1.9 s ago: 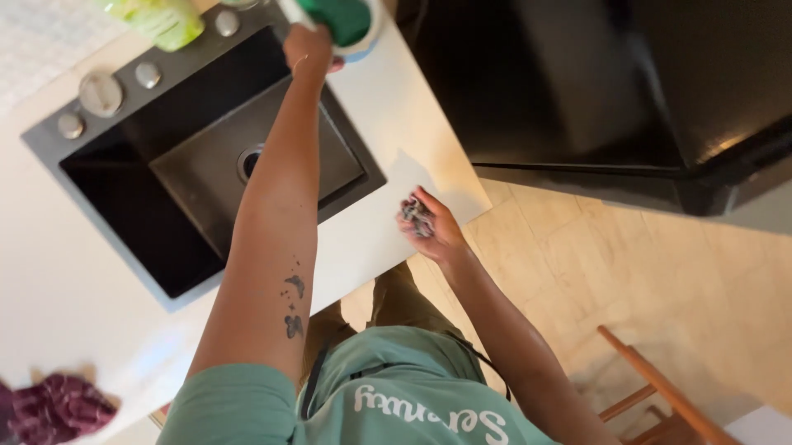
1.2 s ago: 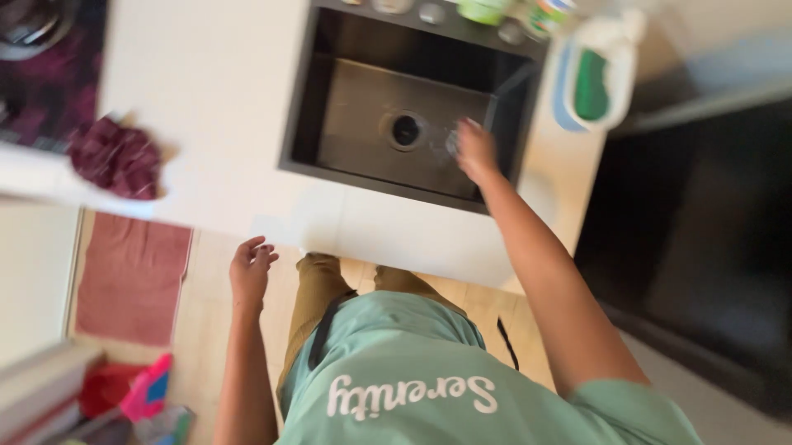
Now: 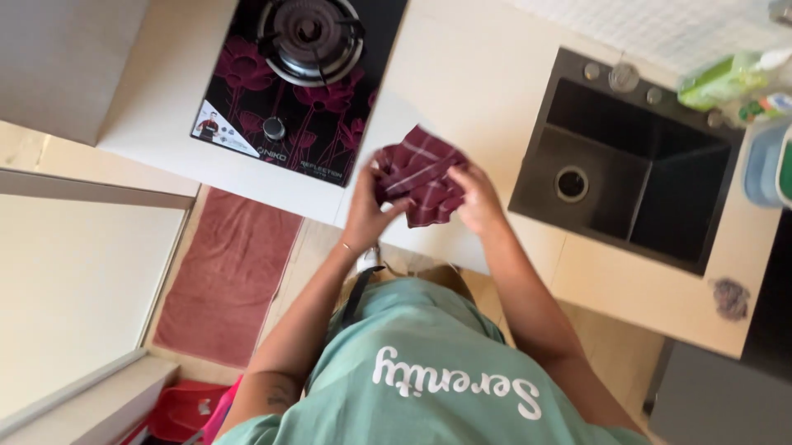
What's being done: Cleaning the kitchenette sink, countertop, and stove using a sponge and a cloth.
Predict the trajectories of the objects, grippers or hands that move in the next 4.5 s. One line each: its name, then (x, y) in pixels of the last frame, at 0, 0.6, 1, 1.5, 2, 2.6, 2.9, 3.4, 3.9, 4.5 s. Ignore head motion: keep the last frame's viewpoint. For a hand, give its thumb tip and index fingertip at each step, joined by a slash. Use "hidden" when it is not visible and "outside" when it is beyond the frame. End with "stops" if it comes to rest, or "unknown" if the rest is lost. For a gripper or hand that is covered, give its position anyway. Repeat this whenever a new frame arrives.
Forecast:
maroon checked cloth: (420, 176) (517, 221) (585, 184) (477, 223) (431, 107) (449, 27) (520, 42) (443, 132) (411, 112) (488, 149)
left hand: (415, 204)/(395, 158) (507, 217)/(525, 173) (516, 163)/(528, 157) (422, 262)/(430, 239) (296, 227)/(284, 231) (295, 235)/(280, 244) (296, 233)/(281, 243) (304, 222)/(292, 233) (310, 217)/(297, 225) (391, 218)/(379, 204)
right hand: (447, 170)/(440, 159) (529, 213)/(522, 186) (642, 188)/(638, 179) (469, 228)/(498, 189) (401, 112)/(414, 95) (432, 23)/outside (508, 25)/(515, 12) (425, 124)/(441, 94) (392, 111)/(404, 91) (459, 143)/(476, 128)

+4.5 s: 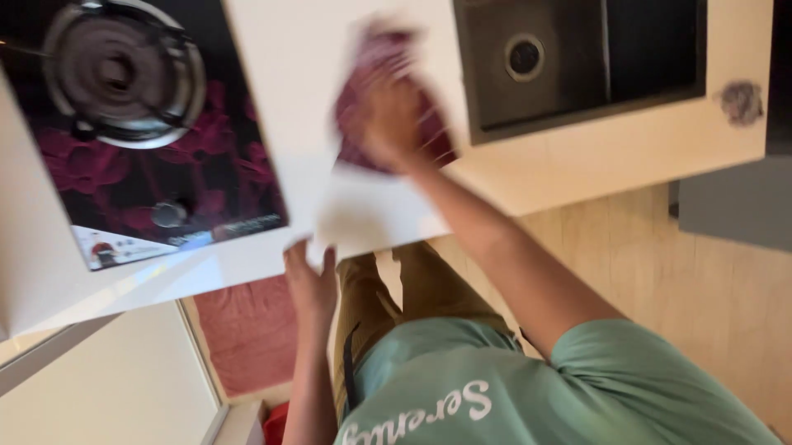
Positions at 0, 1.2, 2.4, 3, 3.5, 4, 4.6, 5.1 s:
maroon checked cloth: (390, 105) (207, 167) outside outside outside outside outside outside
left hand: (328, 252)/(307, 243) (167, 333)/(135, 321) (50, 268)/(8, 236) outside outside outside outside outside
right hand: (354, 114)/(364, 81) (172, 196)/(152, 158) (137, 258)/(119, 224) outside outside outside outside outside

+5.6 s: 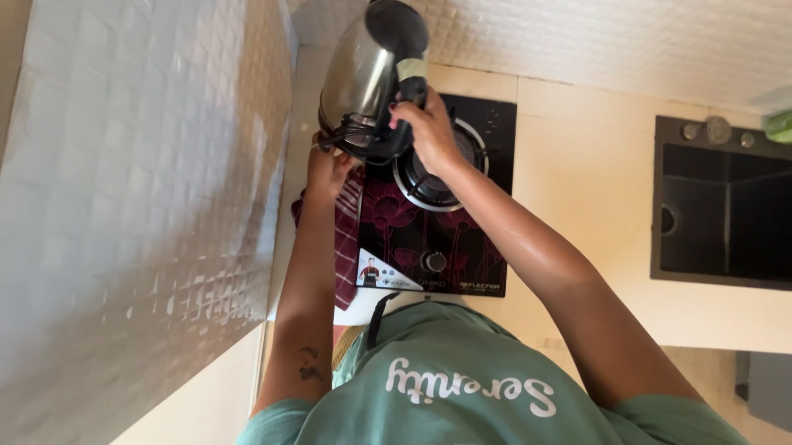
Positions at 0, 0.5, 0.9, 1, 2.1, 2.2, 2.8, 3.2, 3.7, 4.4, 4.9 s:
maroon checked cloth: (340, 235) (340, 235) (340, 235) (340, 235) (340, 166) (345, 143) (519, 69) (489, 94) (371, 77) (367, 118) (361, 201)
steel electric kettle: (374, 80) (598, 219) (627, 264) (629, 264) (617, 228) stops
left hand: (334, 136)/(337, 130) (509, 226)/(512, 222) (548, 258)/(548, 253) (551, 257)/(551, 254) (356, 178)/(351, 155) (360, 152)/(358, 129) (518, 100)/(532, 94) (482, 108)/(495, 103) (377, 83)/(383, 65) (376, 126)/(376, 108) (371, 208)/(366, 190)
right hand: (395, 112)/(402, 102) (614, 274)/(626, 257) (643, 313)/(652, 303) (638, 313)/(648, 305) (515, 257)/(540, 241) (493, 258)/(513, 237) (471, 263)/(498, 243) (470, 268)/(500, 248) (471, 271)/(502, 249) (477, 247)/(506, 224) (481, 235)/(509, 214)

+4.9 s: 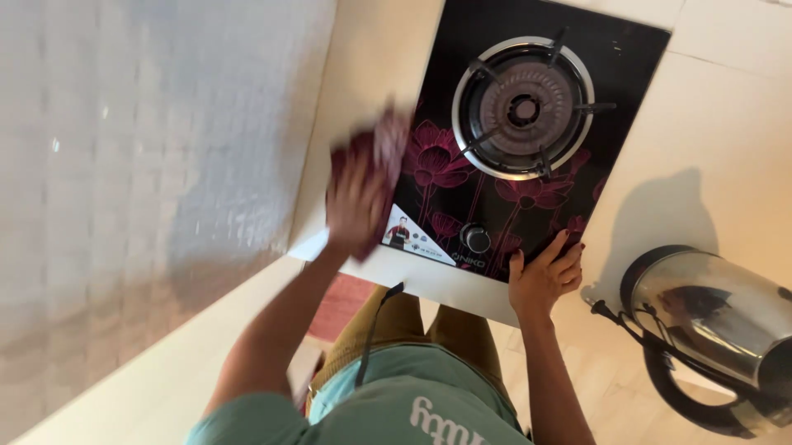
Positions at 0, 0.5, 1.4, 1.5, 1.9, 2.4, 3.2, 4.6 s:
maroon checked cloth: (369, 176) (340, 148) (430, 236) (425, 226) (423, 211) (398, 198) (556, 259) (520, 245)
left hand: (380, 186)/(380, 160) (353, 162)/(346, 133) (445, 263)/(449, 229) (442, 234)/(444, 201) (444, 222)/(441, 188) (397, 193)/(392, 174) (419, 277)/(435, 246) (435, 254)/(438, 233)
right hand: (516, 250)/(565, 233) (516, 251)/(566, 235) (515, 240)/(566, 222) (512, 241)/(562, 223) (512, 238)/(561, 220) (489, 262)/(518, 239) (518, 246)/(552, 225) (488, 238)/(525, 212)

